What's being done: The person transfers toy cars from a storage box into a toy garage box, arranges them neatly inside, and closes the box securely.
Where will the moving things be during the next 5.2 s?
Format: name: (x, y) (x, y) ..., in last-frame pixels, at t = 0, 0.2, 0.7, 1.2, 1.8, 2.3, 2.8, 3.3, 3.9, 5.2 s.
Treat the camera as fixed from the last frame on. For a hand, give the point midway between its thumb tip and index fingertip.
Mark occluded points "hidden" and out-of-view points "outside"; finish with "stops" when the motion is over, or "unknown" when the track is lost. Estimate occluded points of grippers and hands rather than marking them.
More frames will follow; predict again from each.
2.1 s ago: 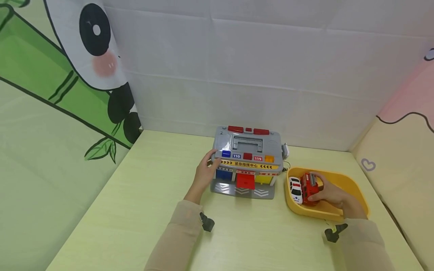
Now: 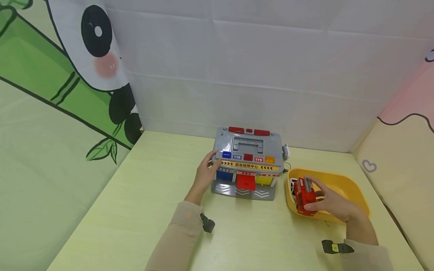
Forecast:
red toy fire truck: (305, 196) (300, 197) (291, 200) (283, 202) (272, 204) (265, 204) (259, 203) (252, 204) (247, 202) (244, 197)
right hand: (299, 190) (294, 191) (283, 194) (275, 195) (265, 197) (258, 198) (252, 196) (246, 194) (239, 191) (241, 186)

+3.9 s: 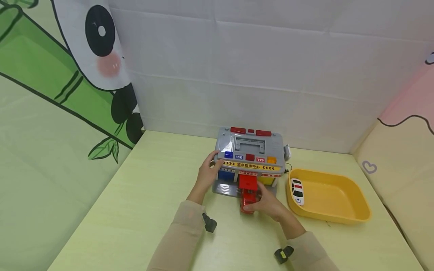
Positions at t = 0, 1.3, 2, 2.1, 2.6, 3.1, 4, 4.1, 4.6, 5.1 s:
right hand: (241, 191) (243, 186) (245, 184) (245, 184) (246, 188) (248, 186) (250, 177) (249, 175) (248, 168) (248, 169)

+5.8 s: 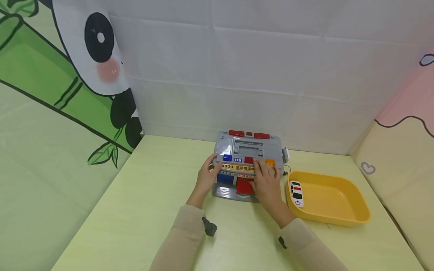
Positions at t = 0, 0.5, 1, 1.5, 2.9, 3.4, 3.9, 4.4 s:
right hand: (245, 171) (246, 170) (246, 169) (245, 172) (260, 182) (266, 184) (270, 183) (275, 183)

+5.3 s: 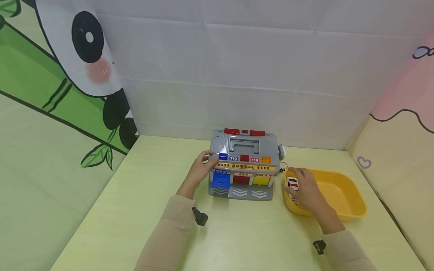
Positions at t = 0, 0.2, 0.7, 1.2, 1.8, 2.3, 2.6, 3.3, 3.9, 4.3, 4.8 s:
right hand: (280, 178) (281, 178) (282, 178) (283, 180) (284, 183) (285, 186) (286, 186) (287, 186) (292, 183) (295, 180) (295, 180)

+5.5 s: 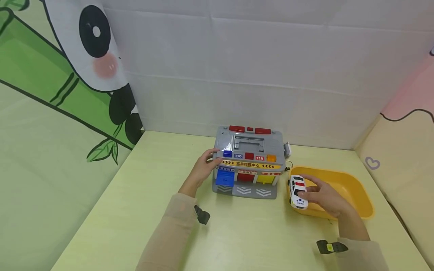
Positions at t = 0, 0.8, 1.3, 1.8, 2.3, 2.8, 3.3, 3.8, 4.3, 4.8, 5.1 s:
white toy police car: (298, 192) (281, 195) (269, 197) (257, 199) (249, 198) (241, 198) (234, 197) (230, 197) (226, 197) stops
right hand: (292, 184) (275, 187) (263, 189) (251, 191) (244, 190) (236, 189) (229, 188) (225, 186) (223, 187) stops

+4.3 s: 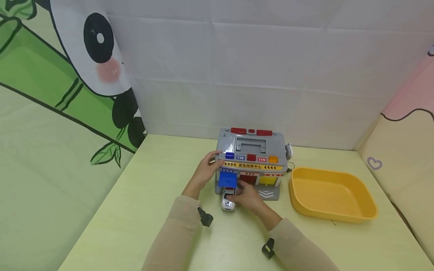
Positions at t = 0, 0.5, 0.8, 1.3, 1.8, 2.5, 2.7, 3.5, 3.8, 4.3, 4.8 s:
right hand: (225, 188) (224, 188) (223, 187) (225, 186) (226, 189) (228, 187) (229, 186) (230, 177) (230, 171) (231, 170) unknown

